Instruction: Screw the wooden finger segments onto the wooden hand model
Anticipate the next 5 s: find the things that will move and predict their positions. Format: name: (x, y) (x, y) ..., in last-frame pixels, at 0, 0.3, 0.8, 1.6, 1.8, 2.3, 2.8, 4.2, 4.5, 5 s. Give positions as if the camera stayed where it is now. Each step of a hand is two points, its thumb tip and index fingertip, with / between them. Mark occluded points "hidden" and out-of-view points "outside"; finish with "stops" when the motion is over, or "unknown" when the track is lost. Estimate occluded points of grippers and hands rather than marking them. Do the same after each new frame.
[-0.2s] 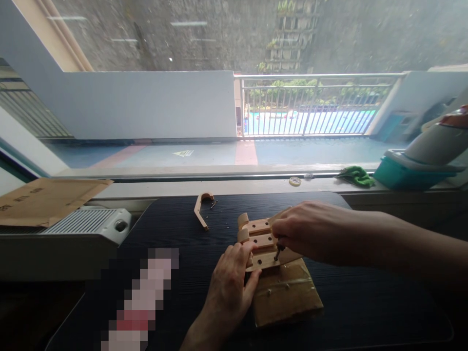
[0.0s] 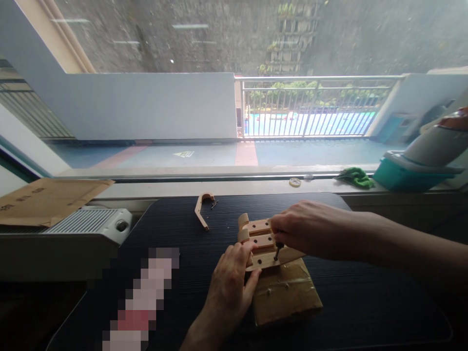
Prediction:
right hand: (282, 235)/(288, 244) (293, 238)/(298, 248) (282, 237)/(289, 243) (290, 235)/(297, 243) (298, 241)/(298, 253) (288, 234)/(295, 242) (293, 239)/(296, 250) (292, 241)/(294, 250) (280, 232)/(292, 241) (290, 239)/(291, 250)

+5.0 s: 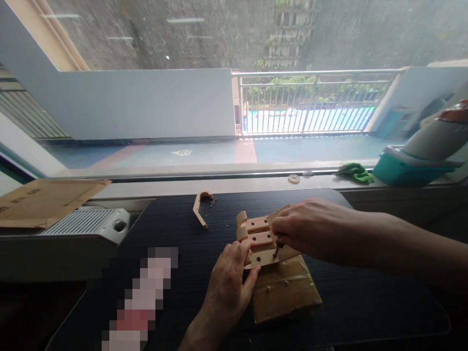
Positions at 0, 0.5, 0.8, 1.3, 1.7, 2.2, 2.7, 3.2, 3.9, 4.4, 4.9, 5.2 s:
small black-handled screwdriver: (279, 244) (281, 243) (281, 243) (281, 244) (278, 243) (281, 244) (283, 243) (279, 244) (278, 244) (280, 245) (279, 240) (280, 258)
left hand: (252, 267)/(257, 245) (252, 267)/(257, 246) (253, 267)/(257, 246) (253, 267)/(257, 245) (253, 267)/(257, 245) (252, 267)/(257, 245) (252, 266)/(258, 245) (253, 267)/(257, 245) (252, 266)/(257, 245) (253, 266)/(257, 245) (254, 271)/(255, 245) (255, 290)/(254, 266)
right hand: (289, 237)/(289, 248) (290, 238)/(293, 247) (290, 237)/(292, 249) (293, 239)/(289, 246) (284, 234)/(290, 241) (292, 235)/(301, 248) (291, 238)/(296, 245) (283, 234)/(289, 241) (281, 236)/(289, 245) (284, 236)/(292, 246) (274, 222)/(276, 223) (275, 243)/(277, 241)

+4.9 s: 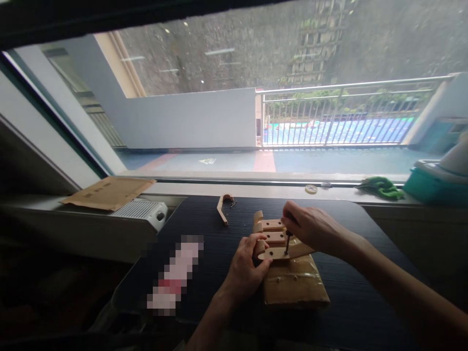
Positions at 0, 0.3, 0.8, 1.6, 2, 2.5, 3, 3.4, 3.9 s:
small black-handled screwdriver: (289, 235) (289, 249) (292, 282) (293, 279) (294, 277) (293, 278) (295, 277) (294, 275) (295, 279)
left hand: (267, 261)/(268, 239) (266, 276)/(266, 256) (266, 307)/(261, 283) (265, 303)/(261, 283) (265, 306)/(261, 282) (264, 307)/(261, 280) outside/(282, 334) outside/(292, 301) outside/(295, 305)
right hand: (285, 219)/(287, 221) (285, 235)/(287, 235) (286, 263)/(288, 257) (289, 260)/(291, 253) (287, 258)/(293, 251) (286, 263)/(292, 251) (287, 261)/(292, 249) (288, 263)/(293, 250) (288, 269)/(291, 254)

